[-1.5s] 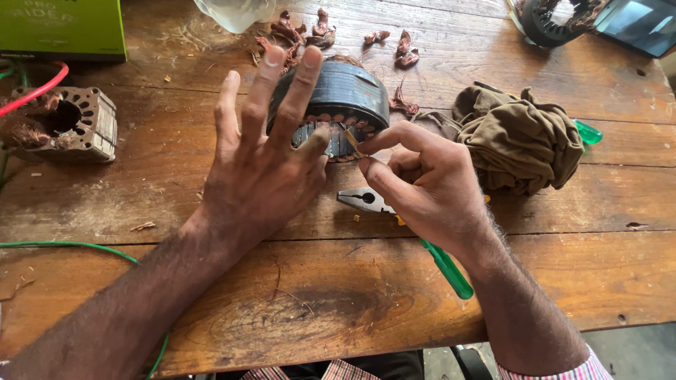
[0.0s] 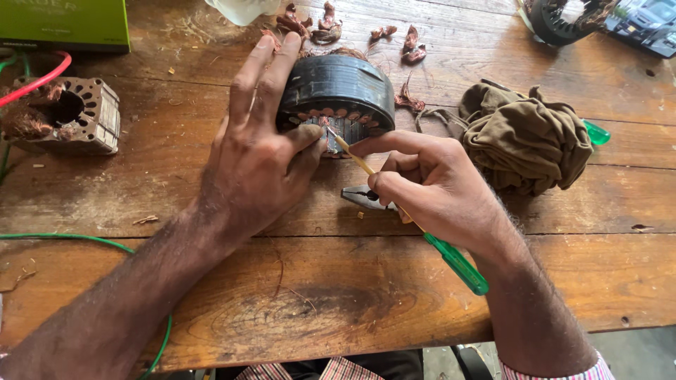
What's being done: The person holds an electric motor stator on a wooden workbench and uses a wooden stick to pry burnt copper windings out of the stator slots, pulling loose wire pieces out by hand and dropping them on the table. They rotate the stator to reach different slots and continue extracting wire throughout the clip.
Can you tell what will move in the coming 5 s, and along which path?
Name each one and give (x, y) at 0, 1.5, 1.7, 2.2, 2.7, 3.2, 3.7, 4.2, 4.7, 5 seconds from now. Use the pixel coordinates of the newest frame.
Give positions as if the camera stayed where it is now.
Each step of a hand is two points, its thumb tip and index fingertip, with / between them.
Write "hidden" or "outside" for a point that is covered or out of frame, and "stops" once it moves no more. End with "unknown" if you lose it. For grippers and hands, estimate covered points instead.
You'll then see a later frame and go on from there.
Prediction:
screwdriver with yellow shaft and green handle: (423, 231) (412, 230) (410, 228) stops
left hand: (330, 149)/(323, 134) (330, 150)/(339, 145) (324, 152)/(349, 147) (327, 159)/(327, 145) (318, 143)/(291, 131) (322, 141)/(302, 124) (330, 158)/(305, 146) (320, 153)/(324, 141) (321, 164)/(309, 140) (323, 172)/(304, 120)
right hand: (380, 180)/(349, 154) (370, 177)/(347, 151) (369, 176)/(346, 149) (370, 173)/(349, 146) (369, 169)/(351, 144) (369, 168)/(352, 142) (365, 171)/(344, 149) stops

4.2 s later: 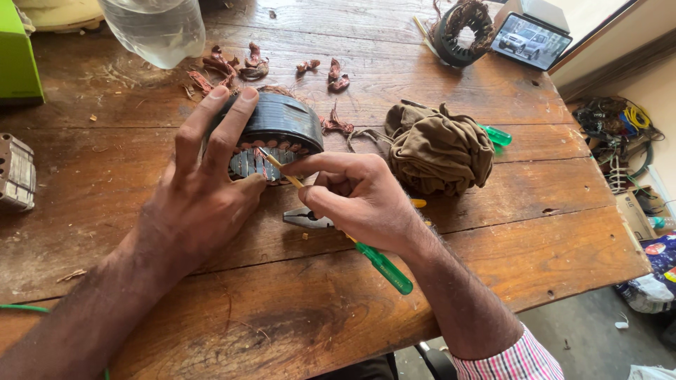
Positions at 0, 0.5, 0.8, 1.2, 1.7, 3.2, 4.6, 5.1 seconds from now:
left hand: (264, 182)/(266, 170) (266, 192)/(251, 170) (270, 200)/(244, 152) (268, 197)/(249, 156) (265, 195)/(250, 154) (266, 195)/(259, 152) (273, 191)/(256, 150) (271, 191)/(256, 149)
right hand: (308, 195)/(286, 176) (309, 194)/(286, 176) (308, 196)/(285, 178) (308, 198)/(286, 179) (314, 195)/(289, 177) (317, 187)/(304, 166) unknown

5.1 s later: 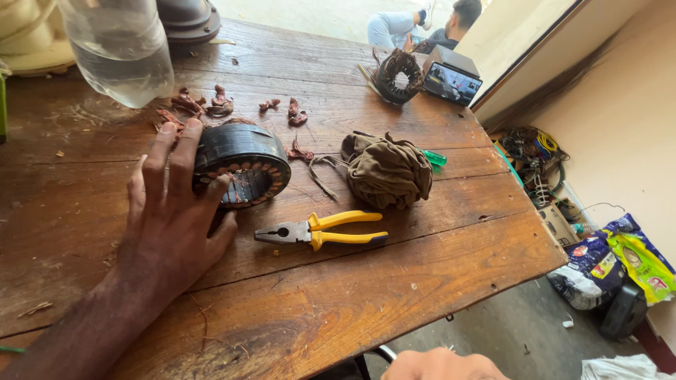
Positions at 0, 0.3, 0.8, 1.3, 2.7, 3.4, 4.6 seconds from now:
screwdriver with yellow shaft and green handle: hidden hidden (357, 362) (340, 122) (330, 253) (328, 254) (337, 255)
left hand: (238, 220)/(222, 180) (236, 221)/(221, 181) (245, 220)/(228, 172) (241, 217)/(230, 197) (236, 217)/(225, 201) (238, 215)/(225, 191) (248, 224)/(236, 176)

